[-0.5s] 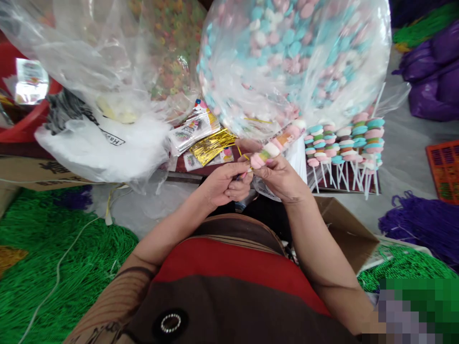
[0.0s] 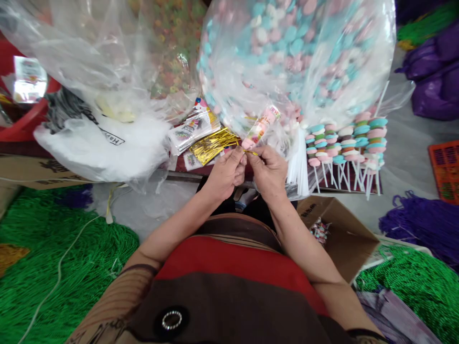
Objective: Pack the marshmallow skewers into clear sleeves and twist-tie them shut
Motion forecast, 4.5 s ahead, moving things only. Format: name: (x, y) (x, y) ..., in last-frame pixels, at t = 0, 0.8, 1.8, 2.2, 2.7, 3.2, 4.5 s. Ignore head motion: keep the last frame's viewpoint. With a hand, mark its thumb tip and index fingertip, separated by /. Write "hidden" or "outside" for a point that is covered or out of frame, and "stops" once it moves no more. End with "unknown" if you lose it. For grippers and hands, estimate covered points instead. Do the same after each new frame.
sleeved marshmallow skewer: (259, 129) (256, 127) (258, 125) (272, 144) (227, 144) (235, 144) hidden
gold twist tie: (251, 153) (243, 149) (238, 151) (239, 158) (239, 169) (241, 166) hidden
left hand: (245, 134)/(242, 161) (246, 145)/(239, 162) (238, 145)/(235, 164) (244, 155)/(258, 123) (195, 109)/(248, 147) unknown
right hand: (247, 150)/(244, 157) (246, 149)/(242, 156) (247, 148)/(246, 156) (242, 155)/(243, 153) (244, 161)/(244, 167) (242, 165)/(242, 170) (351, 225)/(349, 219)

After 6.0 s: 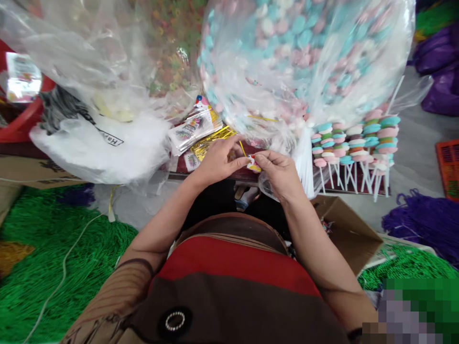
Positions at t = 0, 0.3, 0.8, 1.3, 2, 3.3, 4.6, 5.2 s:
marshmallow skewer with blue bottom piece: hidden hidden hidden hidden (385, 142) (298, 179) (304, 130) (252, 130)
clear printed sleeve: (245, 161) (255, 158) (257, 164) (272, 164) (260, 150) (270, 174) outside (237, 84)
left hand: (250, 160)/(246, 143) (247, 161)/(241, 166) (256, 159)/(236, 171) (268, 157)/(253, 171) (254, 147)/(247, 154) (266, 167)/(259, 172) (272, 128)/(283, 80) (293, 85)/(272, 123)
right hand: (252, 154)/(253, 158) (259, 154)/(260, 152) (262, 157)/(260, 157) (290, 152)/(284, 175) (392, 159)/(378, 162) (342, 184)/(337, 188) (301, 174)/(287, 172) (267, 178)/(263, 176)

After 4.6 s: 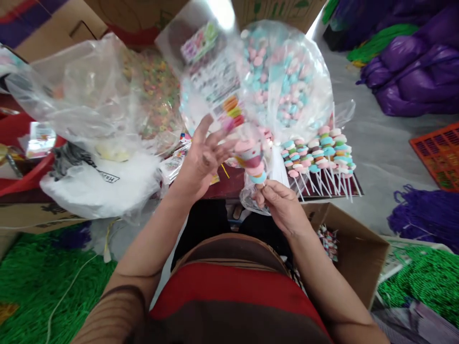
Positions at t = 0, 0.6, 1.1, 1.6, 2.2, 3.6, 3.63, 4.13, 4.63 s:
marshmallow skewer with blue bottom piece: (250, 156) (219, 159) (218, 150) (229, 146) (226, 159) (250, 169) (248, 169) (193, 153) (193, 154)
clear printed sleeve: (212, 81) (197, 133) (216, 146) (227, 140) (223, 155) (252, 167) (251, 167) (192, 150) (192, 150)
left hand: (207, 164)/(224, 128) (232, 130)/(229, 153) (236, 146)/(241, 145) (243, 172)/(243, 172) (222, 155)/(237, 162) (244, 185)/(241, 193) (240, 185)/(237, 192) (197, 161)/(199, 172) (196, 161)/(200, 173)
right hand: (263, 188)/(256, 188) (240, 195)/(240, 194) (241, 188)/(236, 193) (246, 180)/(240, 188) (244, 188)/(236, 177) (238, 172)/(246, 167) (235, 171)/(241, 166) (230, 171)/(230, 171) (244, 169)/(243, 167)

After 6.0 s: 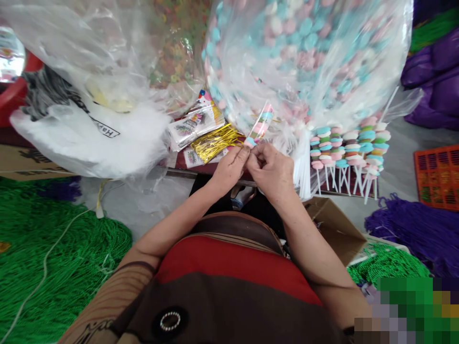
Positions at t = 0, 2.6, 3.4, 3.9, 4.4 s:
marshmallow skewer with blue bottom piece: (259, 128) (210, 171) (261, 198) (329, 203) (324, 236)
clear printed sleeve: (261, 123) (207, 169) (262, 202) (327, 205) (322, 237)
right hand: (251, 153)/(249, 157) (242, 174)/(235, 178) (268, 160)/(264, 165) (336, 194)/(336, 194) unknown

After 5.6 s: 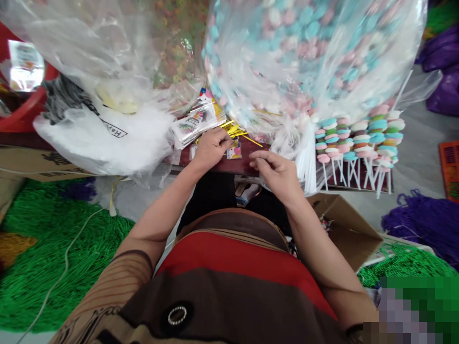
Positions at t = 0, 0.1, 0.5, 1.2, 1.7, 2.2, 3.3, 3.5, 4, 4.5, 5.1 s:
clear printed sleeve: (232, 151) (232, 151) (232, 151) (228, 157) (226, 160) (265, 130) (284, 148) (288, 151) (292, 149) (279, 150) (272, 151)
left hand: (228, 142)/(228, 146) (231, 143)/(231, 147) (223, 140)/(225, 140) (219, 133)/(224, 135) (225, 141)/(228, 140) (245, 145)/(242, 143) (259, 154)/(243, 161) (257, 151)/(237, 165) (261, 158)/(253, 145) (261, 166)/(261, 146) (262, 155)/(240, 167)
right hand: (256, 158)/(247, 156) (244, 153)/(233, 146) (231, 153)/(228, 153) (220, 154)/(216, 148) (234, 153)/(231, 157) (260, 141)/(264, 120) (270, 152)/(274, 134) (275, 148)/(272, 153) (290, 148)/(284, 125) (280, 151)/(281, 126) (269, 156)/(277, 128)

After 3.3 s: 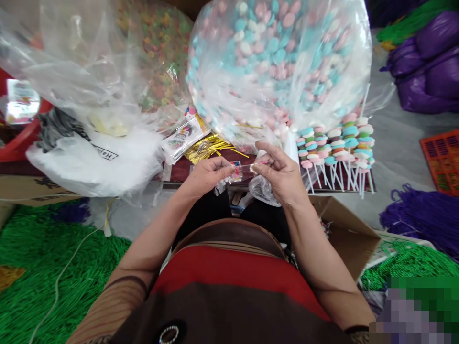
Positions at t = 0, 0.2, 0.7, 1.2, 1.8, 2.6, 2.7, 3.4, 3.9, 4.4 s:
clear printed sleeve: (238, 173) (241, 175) (242, 171) (245, 170) (237, 173) (278, 171) (283, 168) (262, 152) (258, 162) (253, 168)
pink and white marshmallow skewer: hidden hidden hidden hidden hidden (393, 145) (393, 145) (374, 142) (321, 166) (295, 173)
left hand: (241, 167)/(230, 174) (240, 165)/(224, 178) (243, 171)/(237, 159) (245, 178)/(245, 159) (243, 169)/(227, 180) (247, 162)/(236, 178) (247, 159)/(235, 175) (235, 146)/(226, 170) (234, 158)/(229, 175) (234, 162)/(234, 177)
right hand: (251, 165)/(254, 148) (255, 161)/(255, 165) (268, 161)/(263, 139) (260, 163)/(261, 139) (252, 169)/(257, 142) (270, 158)/(272, 182) (289, 155)/(285, 176) (372, 164)/(361, 166) (337, 183)/(337, 180) (325, 182)/(321, 181)

